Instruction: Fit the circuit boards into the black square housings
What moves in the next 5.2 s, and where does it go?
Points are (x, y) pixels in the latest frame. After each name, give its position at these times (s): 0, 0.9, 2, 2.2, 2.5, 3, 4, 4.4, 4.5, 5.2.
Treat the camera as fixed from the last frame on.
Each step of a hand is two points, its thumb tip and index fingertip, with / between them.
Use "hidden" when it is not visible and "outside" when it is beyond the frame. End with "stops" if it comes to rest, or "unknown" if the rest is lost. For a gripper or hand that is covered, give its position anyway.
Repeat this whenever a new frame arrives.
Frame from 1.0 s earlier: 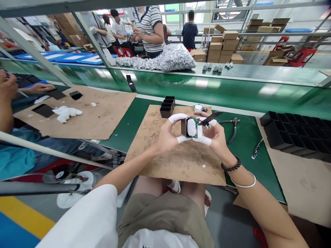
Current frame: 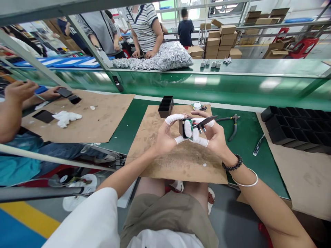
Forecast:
black square housing: (182, 128) (182, 127) (182, 129) (181, 129) (182, 129) (176, 143) (180, 143) stops
circuit board with white pad and black cap: (189, 129) (190, 127) (190, 130) (189, 131) (187, 129) (181, 134) (186, 141) (186, 136) (185, 137) (182, 136)
left hand: (190, 140)/(183, 118) (191, 141)/(183, 117) (190, 142)/(183, 119) (190, 142)/(183, 120) (189, 141)/(182, 122) (173, 138)/(182, 135) (186, 151)/(182, 135) (186, 146)/(181, 133) stops
right hand: (191, 144)/(192, 123) (191, 141)/(193, 121) (190, 143)/(190, 122) (189, 142)/(190, 123) (183, 137)/(185, 125) (191, 132)/(188, 126) (186, 137)/(188, 129) (186, 136)/(187, 132) (185, 136)/(187, 133) (182, 136)/(182, 133)

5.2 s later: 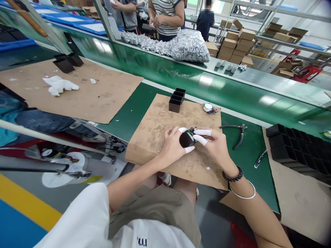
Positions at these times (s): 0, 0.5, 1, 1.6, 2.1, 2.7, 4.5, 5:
black square housing: (185, 140) (185, 139) (195, 126) (190, 132) (192, 133) (203, 127) (257, 101) (262, 101)
left hand: (191, 147)/(187, 132) (188, 146)/(184, 134) (170, 135)/(169, 126) (180, 136)/(179, 122) (188, 133)/(192, 127) (186, 134)/(180, 114) (230, 92)/(226, 91) (241, 113)/(246, 99)
right hand: (194, 136)/(193, 133) (187, 139)/(190, 135) (192, 133)/(195, 131) (188, 136)/(189, 132) (189, 136)/(187, 130) (196, 127)/(195, 123) (201, 127)/(195, 126) (203, 129)/(200, 130)

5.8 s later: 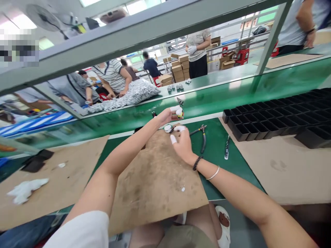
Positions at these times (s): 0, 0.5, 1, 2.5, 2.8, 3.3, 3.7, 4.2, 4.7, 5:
black square housing: (136, 145) (136, 144) (137, 144) (152, 158) (151, 156) (150, 157) stops
circuit board with white pad and black cap: (179, 113) (143, 156) (126, 169) (137, 165) (138, 164) (136, 164) (133, 166) (131, 167) (136, 165) (137, 164)
left hand: (181, 107)/(182, 112) (153, 133)/(152, 132) (138, 148)/(134, 146) (161, 165)/(156, 147) (159, 164)/(154, 144) (160, 165)/(155, 143) (160, 164)/(155, 142) (160, 163)/(155, 142) (158, 164)/(153, 143) (158, 164)/(153, 144)
right hand: (172, 136)/(172, 129) (163, 142)/(166, 136) (179, 122)/(178, 126) (153, 168)/(154, 148) (152, 168)/(152, 148) (152, 170)/(151, 147) (152, 169)/(151, 146) (153, 167)/(152, 145) (151, 170)/(150, 149) (150, 170)/(151, 151)

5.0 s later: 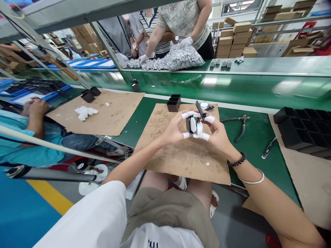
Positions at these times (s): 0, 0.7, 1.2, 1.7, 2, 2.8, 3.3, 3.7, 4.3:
black square housing: (188, 125) (187, 125) (187, 125) (186, 128) (189, 141) (184, 136) (195, 123) (194, 126) (187, 129)
circuit board with white pad and black cap: (194, 125) (195, 124) (194, 125) (192, 128) (190, 133) (189, 131) hidden hidden hidden
left hand: (195, 134)/(198, 114) (195, 135)/(196, 114) (194, 136)/(196, 115) (194, 139)/(193, 119) (190, 148)/(197, 132) (191, 140)/(186, 125) (193, 137)/(185, 123) (181, 130)/(177, 122) (180, 129)/(177, 121)
right hand: (191, 136)/(195, 120) (192, 134)/(195, 115) (191, 134)/(192, 117) (189, 136)/(190, 122) (195, 131)/(198, 114) (192, 130)/(191, 129) (194, 129)/(194, 123) (195, 129)/(194, 122) (190, 134)/(187, 129)

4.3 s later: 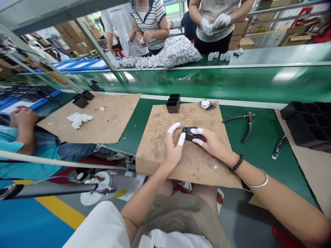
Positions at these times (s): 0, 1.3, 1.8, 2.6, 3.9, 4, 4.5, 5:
black square housing: (190, 134) (189, 136) (197, 131) (227, 151) (190, 94) (188, 91) stops
circuit board with white pad and black cap: (206, 104) (206, 104) (206, 104) (206, 104) (206, 104) (206, 104) (207, 107) (211, 116)
left hand: (183, 134)/(179, 125) (184, 138)/(182, 125) (183, 136)/(178, 124) (196, 140)/(189, 128) unknown
right hand: (194, 138)/(190, 133) (194, 139)/(190, 134) (195, 136)/(195, 130) (199, 125)/(198, 129) (197, 130)/(193, 130) (198, 128)/(195, 128) (205, 123)/(204, 119) (205, 119)/(207, 115)

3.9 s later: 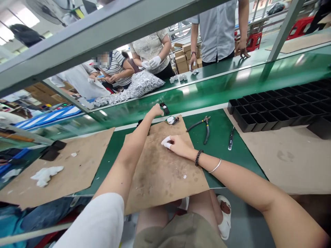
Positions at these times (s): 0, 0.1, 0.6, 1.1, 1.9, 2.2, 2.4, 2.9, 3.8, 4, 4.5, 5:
black square housing: (139, 125) (139, 125) (139, 125) (139, 125) (144, 132) (158, 147) (159, 147) (160, 144) (155, 143) (154, 144) stops
circuit board with white pad and black cap: (171, 120) (171, 120) (171, 120) (171, 129) (174, 129) (172, 131) (171, 132) (160, 140) (156, 141) (155, 143) stops
right hand: (166, 144)/(162, 146) (166, 142)/(162, 143) (171, 135)/(171, 132) (167, 132)/(169, 129) (172, 130)/(170, 130) (168, 132)/(170, 132) (168, 134)/(170, 132) (158, 151)/(158, 134) (156, 152)/(156, 135) (155, 153)/(155, 136) (155, 156)/(156, 137) (153, 157)/(153, 139)

